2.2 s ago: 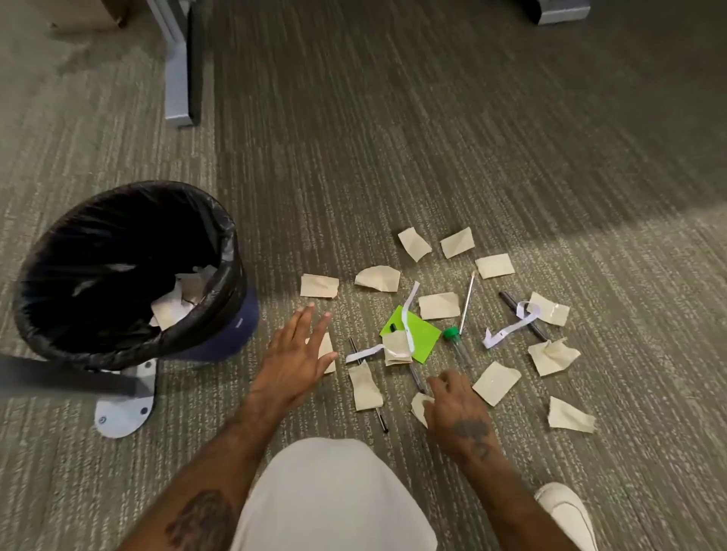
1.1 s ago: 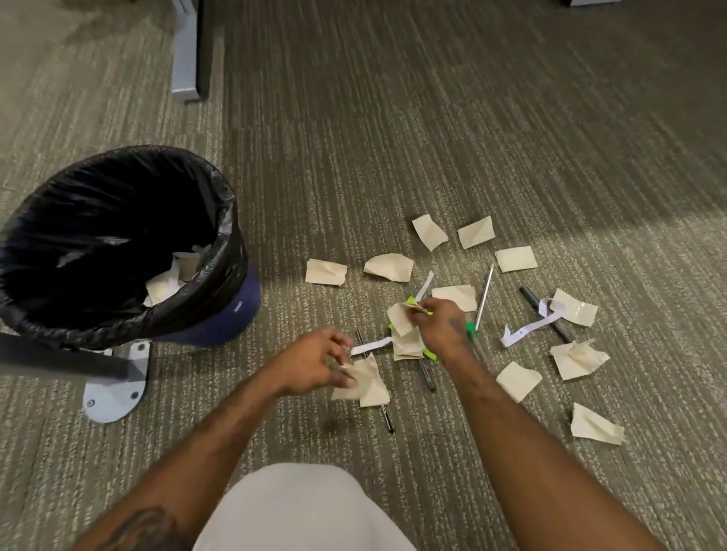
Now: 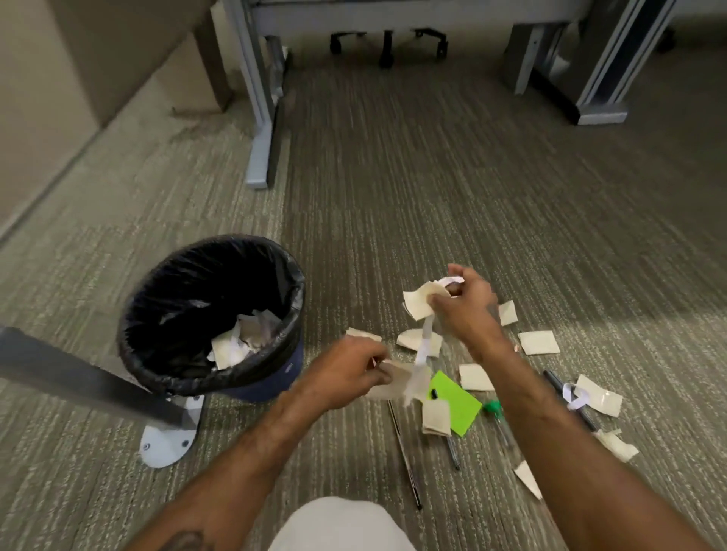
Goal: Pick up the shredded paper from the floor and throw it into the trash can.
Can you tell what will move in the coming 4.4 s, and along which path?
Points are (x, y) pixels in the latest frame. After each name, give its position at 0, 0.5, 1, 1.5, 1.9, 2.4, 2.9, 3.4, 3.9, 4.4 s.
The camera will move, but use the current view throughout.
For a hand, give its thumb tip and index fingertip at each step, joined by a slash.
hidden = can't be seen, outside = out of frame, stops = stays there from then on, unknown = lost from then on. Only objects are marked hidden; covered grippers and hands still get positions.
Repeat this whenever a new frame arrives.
beige paper scrap: (392, 381) (207, 245) (181, 322) hidden hidden hidden hidden hidden hidden hidden
beige paper scrap: (409, 382) (225, 235) (184, 325) hidden hidden hidden hidden hidden hidden hidden
beige paper scrap: (423, 300) (262, 194) (223, 307) hidden hidden hidden hidden hidden hidden hidden
white paper strip: (426, 335) (260, 256) (252, 311) (238, 321) (228, 327) stops
beige paper scrap: (436, 417) (436, 417) (436, 417) (436, 417) (436, 417) (440, 394) (475, 368) (471, 371) (473, 369) (429, 283)
beige paper scrap: (363, 335) (363, 335) (363, 335) (363, 335) (363, 335) (363, 335) (373, 338) (429, 349) (423, 345) (391, 272)
beige paper scrap: (418, 341) (418, 341) (418, 341) (418, 341) (418, 341) (418, 341) (418, 341) (418, 341) (427, 342) (399, 265)
beige paper scrap: (476, 377) (476, 377) (476, 377) (476, 377) (476, 377) (476, 377) (476, 377) (476, 373) (478, 372) (433, 293)
left hand: (390, 380)/(384, 371) (196, 245)/(187, 249) (177, 297)/(164, 294) (306, 260)/(297, 256) (392, 327)/(392, 315) (363, 346)/(363, 315) (369, 338)/(363, 334) (424, 349)/(419, 345) (424, 343)/(418, 337) (392, 270)/(394, 245)
right hand: (432, 295)/(446, 267) (273, 182)/(273, 174) (223, 287)/(233, 272) (375, 296)/(375, 291) (427, 408)/(445, 390) (438, 391)/(444, 379) (474, 369)/(480, 359) (470, 371)/(474, 354) (468, 372)/(478, 360) (423, 292)/(434, 275)

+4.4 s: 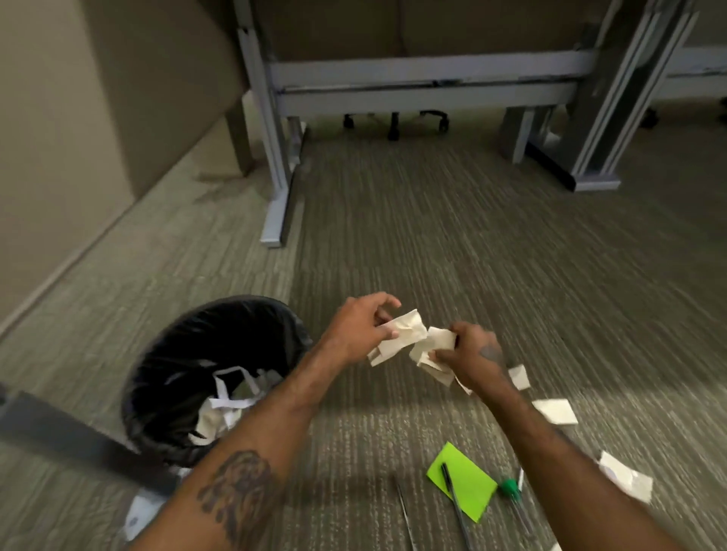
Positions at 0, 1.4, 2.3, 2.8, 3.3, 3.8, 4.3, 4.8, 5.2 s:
beige paper scrap: (462, 373) (462, 373) (470, 373) (469, 373) (492, 360) (516, 386) (469, 344) (277, 280) (178, 349)
beige paper scrap: (518, 377) (518, 377) (518, 377) (518, 377) (518, 377) (520, 376) (472, 340) (280, 287) (172, 366)
beige paper scrap: (556, 411) (556, 411) (556, 411) (556, 411) (549, 411) (581, 395) (545, 359) (356, 307) (237, 329)
beige paper scrap: (626, 476) (626, 476) (615, 466) (584, 401) (554, 410) (585, 395) (547, 358) (358, 306) (238, 324)
left hand: (397, 336)/(399, 311) (379, 324)/(370, 313) (475, 384)/(457, 360) (475, 381)/(456, 354) (498, 356)/(490, 352) (522, 382)/(511, 369) (470, 338)/(471, 329) (275, 272)/(273, 270) (176, 341)/(168, 334)
right hand: (429, 358)/(440, 340) (457, 353)/(467, 340) (622, 480)/(625, 453) (585, 402)/(588, 394) (554, 419)/(545, 387) (594, 399)/(595, 399) (556, 360)/(562, 366) (364, 305)/(379, 321) (246, 317)/(262, 334)

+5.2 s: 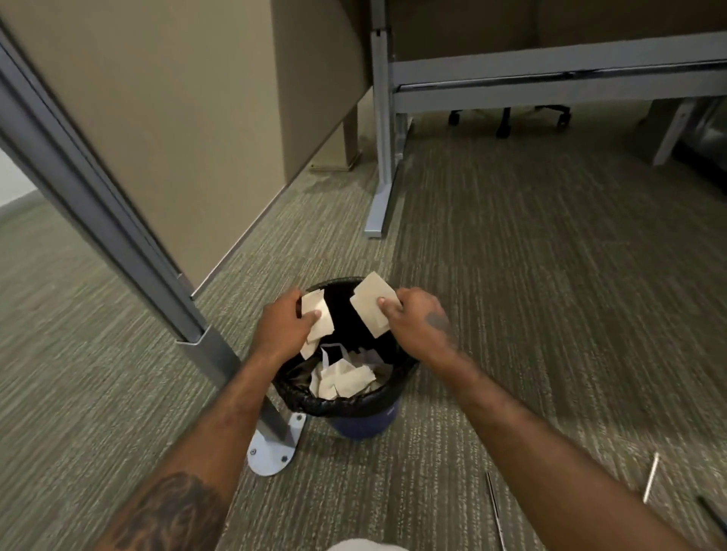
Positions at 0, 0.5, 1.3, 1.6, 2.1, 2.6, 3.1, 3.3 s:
left hand: (318, 310)/(310, 302) (373, 299)/(364, 287) outside/(702, 522) outside outside outside outside outside
right hand: (381, 297)/(391, 315) (432, 321)/(436, 325) outside outside outside outside outside outside

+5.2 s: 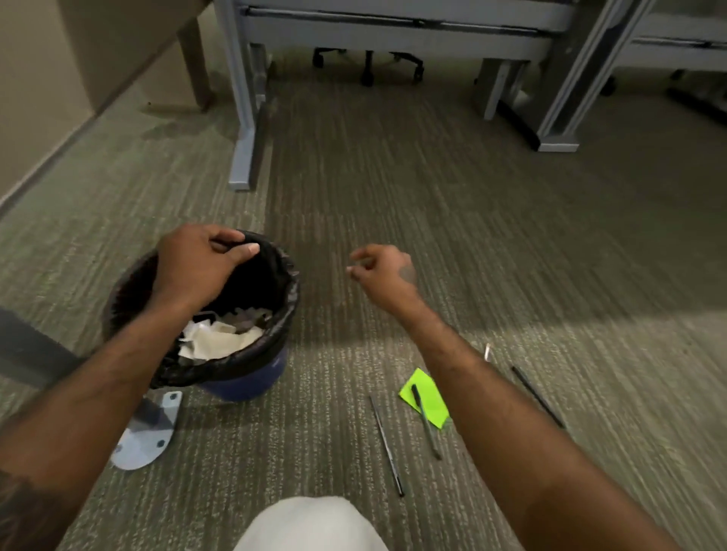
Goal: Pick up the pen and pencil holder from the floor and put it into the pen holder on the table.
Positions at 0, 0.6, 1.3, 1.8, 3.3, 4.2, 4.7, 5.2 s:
dark pencil: (386, 445) (386, 445) (391, 442) (395, 360) hidden hidden hidden outside
silver striped pencil: (486, 353) (486, 353) (494, 363) (425, 351) hidden hidden hidden hidden
small clear tube with green cap: hidden (478, 411) (478, 411) (478, 411) hidden hidden hidden outside
left hand: (258, 247)/(243, 239) (407, 354)/(392, 362) (394, 416)/(383, 428) (394, 339)/(405, 333) unknown
right hand: (347, 270)/(351, 261) (491, 370)/(493, 377) (483, 370)/(485, 374) (406, 360)/(403, 358) unknown

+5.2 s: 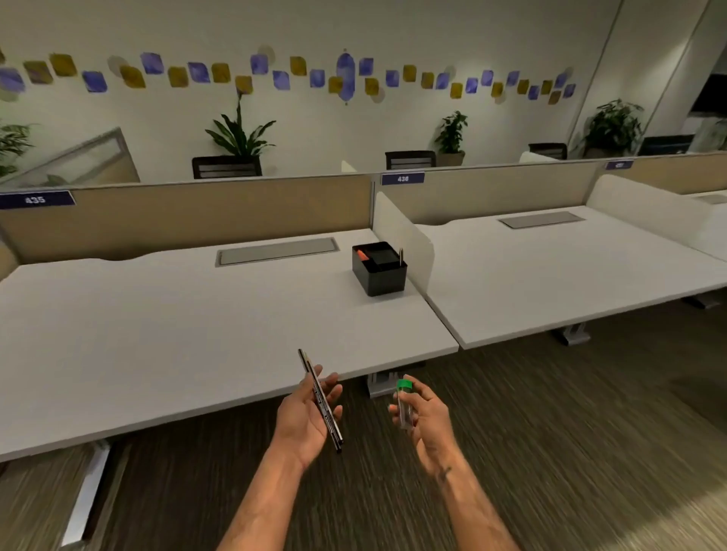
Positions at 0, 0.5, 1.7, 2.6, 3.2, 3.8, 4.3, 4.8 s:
dark pencil: (319, 401) (338, 298) (350, 250) (384, 236) (395, 235) (398, 260) stops
silver striped pencil: (323, 399) (340, 299) (351, 253) (388, 233) (410, 241) (410, 261) stops
small clear tube with green cap: (404, 401) (402, 297) (391, 258) (387, 268) (387, 268) (387, 268) (387, 268) hidden
left hand: (315, 374)/(326, 367) (332, 285)/(341, 282) (344, 244)/(351, 241) (389, 229)/(392, 231) (397, 241)/(398, 237) (401, 266)/(398, 261) (386, 275)/(370, 262) (357, 337)/(338, 314)
right hand: (400, 397)/(402, 380) (398, 295)/(400, 288) (386, 261)/(388, 254) (393, 218)/(391, 220) (419, 231)/(419, 232) (406, 258)/(408, 256) (389, 284)/(400, 269) (373, 331)/(385, 304)

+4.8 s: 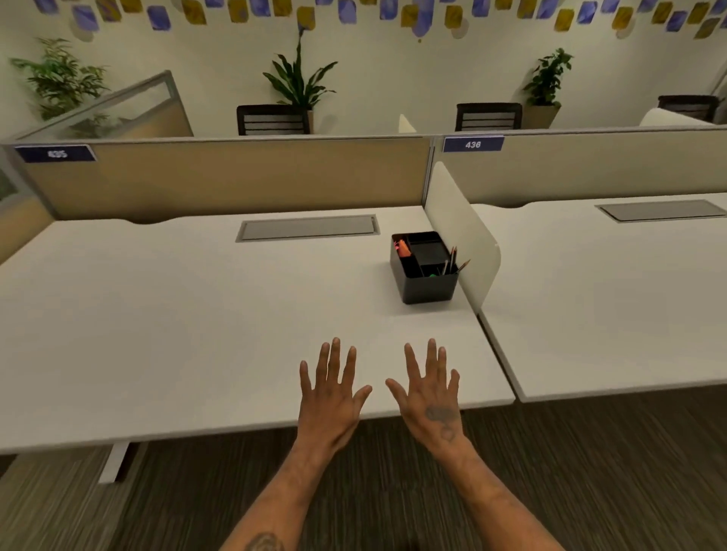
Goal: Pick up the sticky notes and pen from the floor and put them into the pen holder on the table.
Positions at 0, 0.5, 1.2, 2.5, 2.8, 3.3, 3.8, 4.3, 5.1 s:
left hand: (368, 390)/(347, 350) (311, 541)/(284, 478) outside outside outside outside outside outside outside
right hand: (392, 385)/(414, 346) (344, 537)/(367, 470) outside outside outside outside outside outside outside

